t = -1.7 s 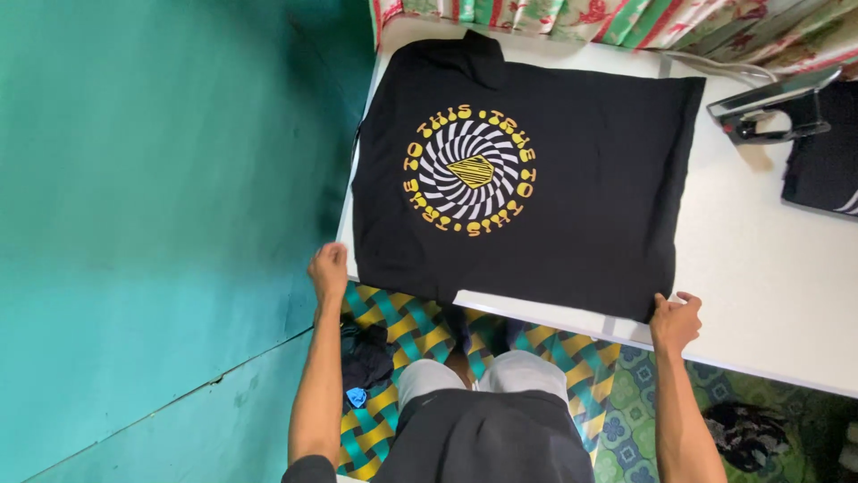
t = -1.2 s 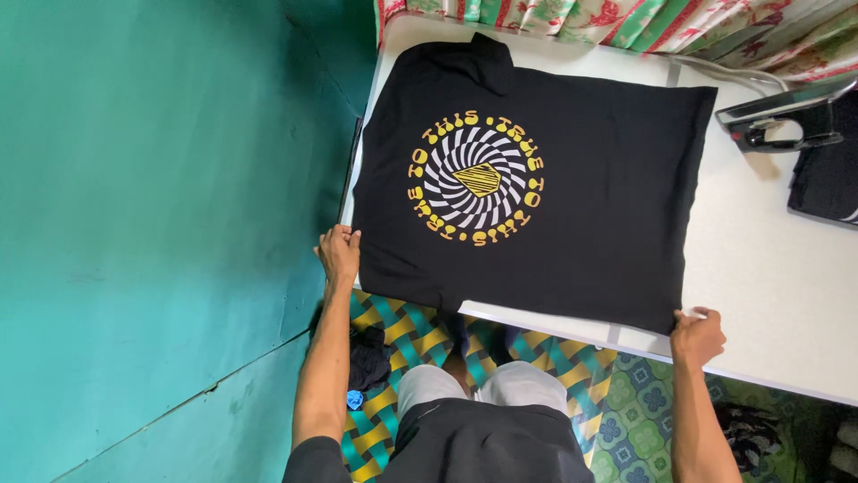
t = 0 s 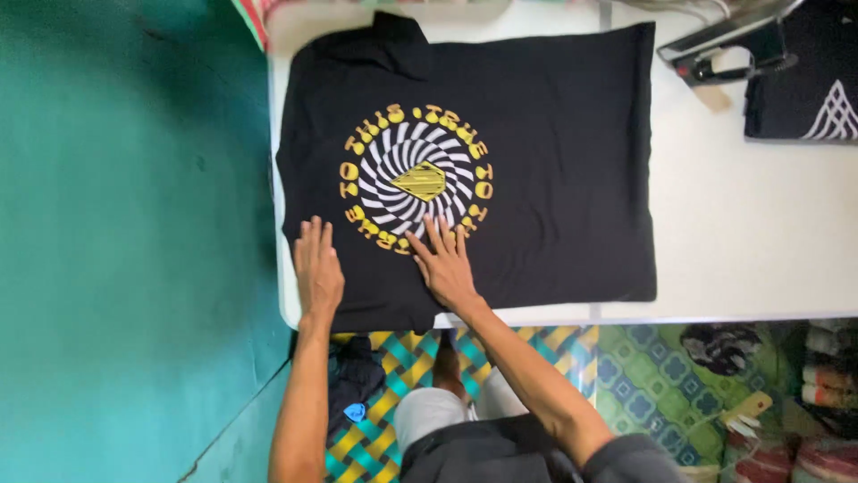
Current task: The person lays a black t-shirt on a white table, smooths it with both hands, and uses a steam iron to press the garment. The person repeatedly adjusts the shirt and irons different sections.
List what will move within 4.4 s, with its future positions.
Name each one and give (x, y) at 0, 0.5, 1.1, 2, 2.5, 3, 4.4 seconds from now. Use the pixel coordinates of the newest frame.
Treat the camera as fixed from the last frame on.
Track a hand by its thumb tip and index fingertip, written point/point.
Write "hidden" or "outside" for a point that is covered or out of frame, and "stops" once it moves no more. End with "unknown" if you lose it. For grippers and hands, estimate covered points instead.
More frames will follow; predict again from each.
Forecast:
black t-shirt with round yellow and white print: (475, 181) (471, 190) (465, 188) (467, 193) (472, 194) (482, 200) (466, 194)
left hand: (332, 249)/(329, 222) (369, 257)/(344, 229) (371, 266)/(344, 242) (390, 285)/(360, 262) (383, 287)/(351, 265) (454, 271)/(430, 244) (295, 275)/(286, 248)
right hand: (413, 256)/(406, 232) (566, 264)/(595, 235) (627, 261)/(655, 253) (620, 271)/(639, 267) (639, 303)/(649, 298) (599, 270)/(617, 246) (342, 291)/(331, 263)

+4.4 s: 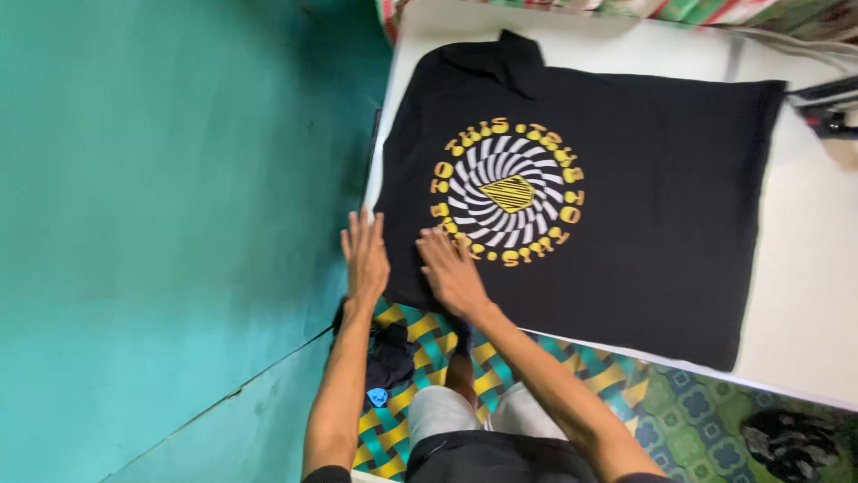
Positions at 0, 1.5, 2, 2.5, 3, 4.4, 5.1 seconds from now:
black t-shirt with round yellow and white print: (566, 205) (567, 207) (568, 219) (572, 215) (572, 211) (577, 220) (579, 206)
left hand: (380, 241)/(380, 214) (441, 232)/(434, 200) (460, 249)/(454, 219) (432, 257)/(416, 229) (561, 279)/(563, 246) (464, 229)/(454, 198) (406, 181)/(403, 152)
right hand: (421, 267)/(418, 238) (453, 254)/(459, 224) (614, 293)/(636, 267) (666, 321)/(687, 294) (600, 273)/(611, 244) (579, 227)/(590, 197) (468, 199)/(473, 165)

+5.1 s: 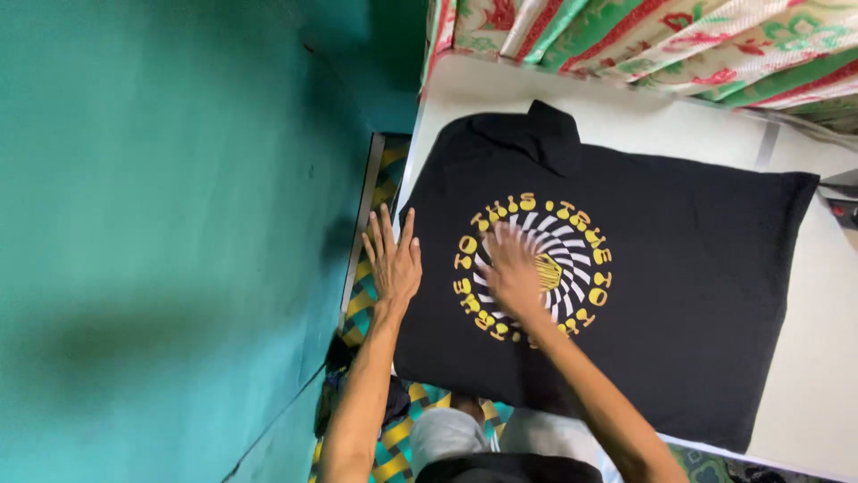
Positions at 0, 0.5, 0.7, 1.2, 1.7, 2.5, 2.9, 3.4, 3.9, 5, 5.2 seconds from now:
black t-shirt with round yellow and white print: (595, 282) (589, 279) (590, 281) (593, 271) (595, 271) (583, 262) (593, 270) (581, 279) (577, 274) (579, 270) (583, 268)
left hand: (414, 239)/(412, 210) (411, 236)/(410, 206) (411, 238)/(408, 207) (449, 172)/(451, 144) (461, 163)/(460, 137) (465, 154)/(469, 123) (475, 152)/(475, 118) (488, 210)/(489, 175) (569, 261)/(582, 229) (449, 183)/(433, 153) (449, 178)/(431, 149)
right hand: (478, 262)/(485, 227) (421, 229)/(427, 196) (454, 236)/(460, 198) (447, 191)/(446, 159) (627, 187)/(656, 160) (507, 94)/(501, 62) (614, 192)/(631, 159) (573, 255)/(584, 223) (573, 276)/(582, 246) (735, 264)/(763, 244) (752, 244)/(788, 233)

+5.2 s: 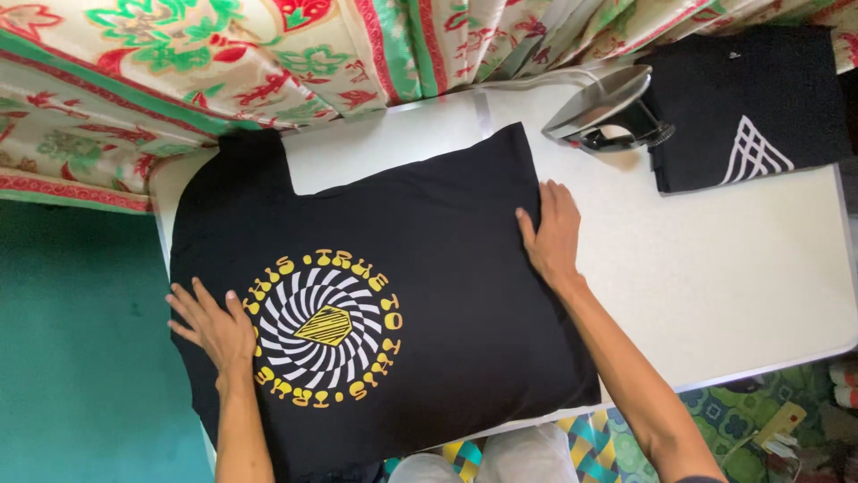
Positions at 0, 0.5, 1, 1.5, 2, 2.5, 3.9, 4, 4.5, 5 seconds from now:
left hand: (230, 293)/(196, 278) (290, 256)/(268, 233) (281, 254)/(255, 232) (259, 267)/(224, 248) (219, 291)/(186, 274) (267, 236)/(252, 214) (313, 235)/(296, 201) (313, 235)/(294, 202) (313, 274)/(290, 242) (340, 336)/(324, 319)
right hand: (516, 209)/(541, 183) (497, 156)/(512, 158) (525, 161)/(533, 149) (543, 164)/(558, 160) (550, 193)/(555, 199) (523, 136)/(524, 137) (530, 110)/(530, 102) (528, 111)/(528, 102) (515, 217)/(527, 182) (514, 297)/(521, 261)

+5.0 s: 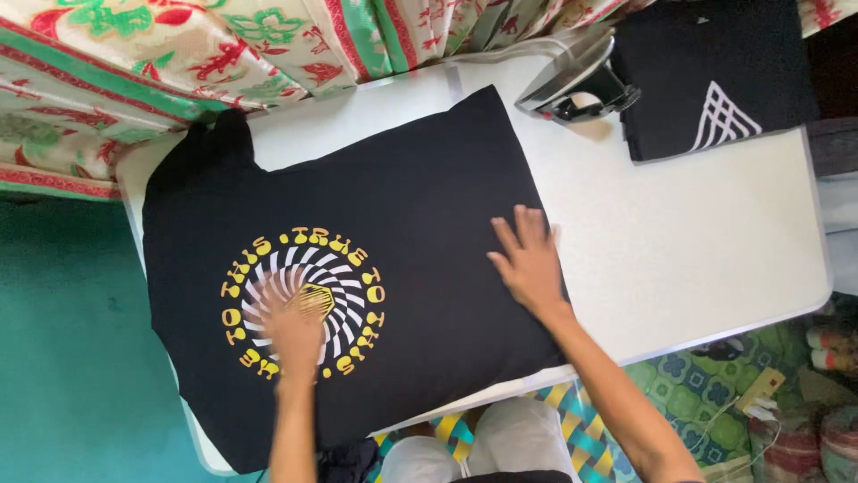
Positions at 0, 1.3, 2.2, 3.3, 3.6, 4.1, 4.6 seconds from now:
black t-shirt with round yellow and white print: (367, 284) (393, 307) (399, 321) (397, 313) (406, 311) (402, 306) (377, 324)
left hand: (319, 301)/(303, 285) (294, 426)/(259, 411) (443, 419)/(419, 390) (463, 376)/(440, 353) (418, 402)/(390, 377) (387, 401)/(363, 377) (233, 462)/(209, 444)
right hand: (489, 255)/(496, 220) (586, 365)/(609, 336) (614, 384)/(618, 385) (504, 368)/(503, 334) (553, 359)/(556, 325) (424, 380)/(415, 351) (301, 428)/(285, 399)

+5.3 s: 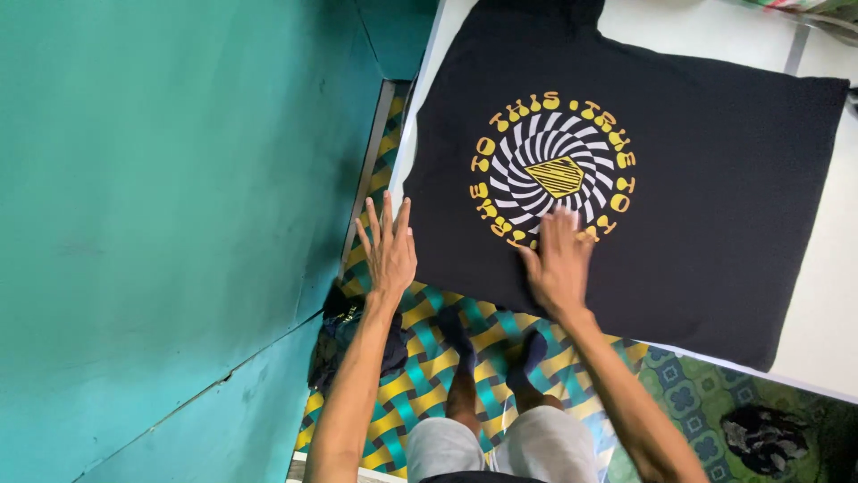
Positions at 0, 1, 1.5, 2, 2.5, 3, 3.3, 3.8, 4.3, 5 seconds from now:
black t-shirt with round yellow and white print: (617, 188) (629, 192) (632, 207) (643, 212) (646, 218) (644, 224) (640, 223) (652, 227) (641, 217) (642, 209)
left hand: (408, 228)/(408, 198) (471, 217)/(470, 184) (496, 228)/(489, 194) (495, 246)/(485, 212) (533, 293)/(525, 260) (525, 295)/(515, 265) (537, 305)/(521, 272) (650, 316)/(656, 283) (626, 287)/(624, 255) (590, 262)/(580, 228)
right hand: (519, 245)/(543, 212) (516, 252)/(526, 220) (665, 303)/(699, 277) (735, 332)/(771, 307) (763, 409)/(782, 404) (776, 402)/(782, 403) (768, 404)/(772, 399) (714, 328)/(747, 306) (704, 323)/(738, 297) (652, 274)/(678, 245)

